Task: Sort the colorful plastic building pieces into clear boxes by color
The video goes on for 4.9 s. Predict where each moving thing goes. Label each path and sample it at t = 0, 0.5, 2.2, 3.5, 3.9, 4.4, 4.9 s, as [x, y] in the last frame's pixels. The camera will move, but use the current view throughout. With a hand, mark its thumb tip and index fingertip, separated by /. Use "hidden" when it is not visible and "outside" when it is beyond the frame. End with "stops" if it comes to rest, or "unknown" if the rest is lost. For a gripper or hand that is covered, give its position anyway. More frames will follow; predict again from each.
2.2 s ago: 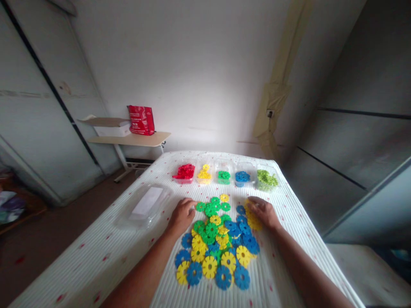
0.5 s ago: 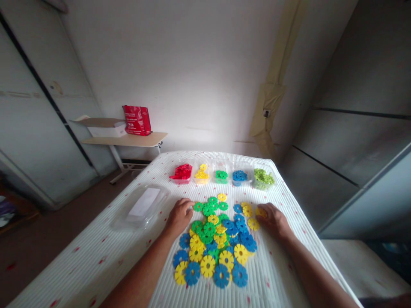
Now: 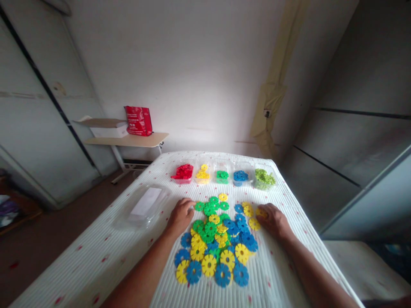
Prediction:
yellow snowflake piece: [261, 213] [248, 214] [250, 213] hidden hidden hidden hidden
blue snowflake piece: [243, 227] [243, 227] [248, 227] [244, 223] [244, 222] [242, 222] [246, 210]
right hand: [260, 215]/[257, 209] [247, 218]/[245, 211] [251, 234]/[253, 232] [246, 232]/[242, 220] [246, 233]/[243, 219] [243, 232]/[242, 218] [244, 214]/[246, 207]

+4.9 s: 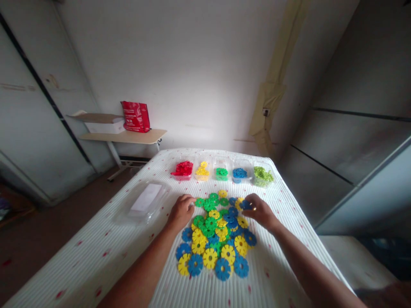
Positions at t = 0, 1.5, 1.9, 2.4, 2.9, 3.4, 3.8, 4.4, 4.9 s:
pile of plastic snowflake pieces: [216, 235] [218, 223] stops
yellow snowflake piece: hidden [242, 203] [242, 203] [242, 203] [246, 204] [247, 203] [234, 197] [203, 170] hidden
left hand: [191, 207]/[197, 202] [211, 214]/[209, 196] [212, 208]/[218, 203] [243, 209]/[241, 205] [248, 212]/[250, 203] [249, 215]/[251, 208] [233, 202]/[235, 195] [202, 172]/[203, 166] [184, 204]/[188, 202]
right hand: [244, 210]/[246, 203] [222, 218]/[218, 204] [261, 194]/[258, 192] [270, 196]/[267, 195] [269, 195]/[266, 194] [268, 196]/[266, 195] [268, 196]/[265, 195] [268, 197]/[264, 196] [255, 202]/[253, 201]

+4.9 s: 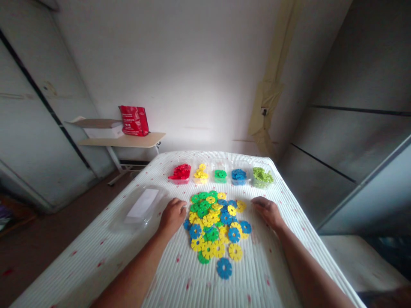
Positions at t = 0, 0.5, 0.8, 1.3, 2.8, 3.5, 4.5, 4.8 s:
blue snowflake piece: [224, 268] [224, 268] [224, 268] [224, 268] [223, 273] [233, 207] hidden hidden
left hand: [182, 208]/[186, 206] [183, 208]/[187, 206] [183, 208]/[187, 206] [183, 208]/[187, 206] [184, 208]/[187, 206] [184, 208]/[187, 206] [195, 198]/[195, 192] [193, 201]/[194, 198]
right hand: [255, 205]/[252, 204] [250, 235]/[243, 226] [251, 232]/[249, 226] [251, 231]/[244, 223] [229, 275]/[221, 276] [234, 208]/[235, 204] [248, 203]/[246, 204] [248, 203]/[246, 204]

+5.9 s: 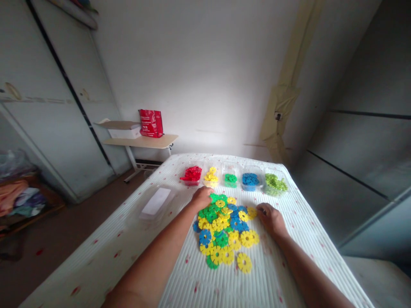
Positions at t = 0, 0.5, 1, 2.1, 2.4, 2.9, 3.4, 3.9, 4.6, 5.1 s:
green snowflake piece: [213, 197] [214, 198] [215, 198] [211, 190] [227, 171] [232, 174] hidden hidden hidden hidden
left hand: [209, 200]/[214, 194] [207, 200]/[214, 195] [208, 202]/[217, 198] [208, 194]/[210, 190] [227, 174]/[224, 168] [207, 201]/[212, 199] [208, 221]/[214, 213] [201, 221]/[209, 221] [199, 215]/[206, 216] [198, 213]/[203, 213]
right hand: [259, 210]/[257, 211] [260, 210]/[257, 211] [260, 210]/[257, 211] [260, 210]/[256, 212] [260, 210]/[256, 211] [259, 210]/[256, 211] [225, 217]/[222, 211] [246, 220]/[241, 218] [248, 220]/[242, 213] [266, 216]/[261, 216]

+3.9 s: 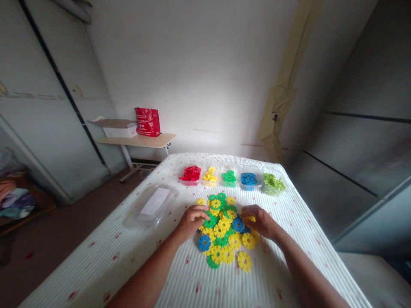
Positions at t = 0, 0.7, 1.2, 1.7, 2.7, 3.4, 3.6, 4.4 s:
yellow snowflake piece: [249, 218] [245, 214] [251, 220] [250, 220] [265, 214] [256, 218] [255, 218] [237, 194]
left hand: [201, 221]/[209, 221] [199, 215]/[205, 216] stops
right hand: [245, 220]/[240, 218] [247, 220]/[241, 213] [264, 214]/[260, 215] [248, 222]/[248, 217] [271, 216]/[263, 209] [261, 219]/[254, 212] [259, 221]/[255, 216] [239, 194]/[240, 191]

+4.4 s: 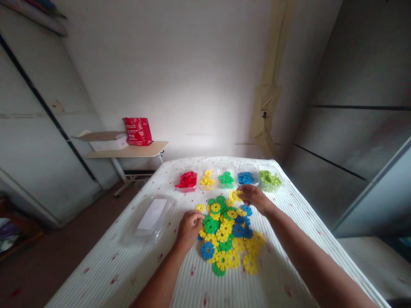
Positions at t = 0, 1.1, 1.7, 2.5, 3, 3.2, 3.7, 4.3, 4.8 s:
green snowflake piece: [211, 225] [211, 225] [211, 225] [214, 226] [207, 220] [209, 217] [212, 224] [224, 179] [226, 179]
left hand: [199, 220]/[205, 220] [194, 219]/[198, 210] [196, 218]/[200, 216] [191, 216]/[196, 213] [186, 211]/[188, 210] [186, 212]/[189, 211] [187, 212]/[190, 211] stops
right hand: [238, 195]/[239, 192] [263, 204]/[259, 204] [259, 205]/[256, 205] [220, 230]/[219, 221] [204, 228]/[205, 218] [206, 224]/[207, 215] [213, 232]/[212, 225] [223, 185]/[223, 180] [242, 189]/[240, 191]

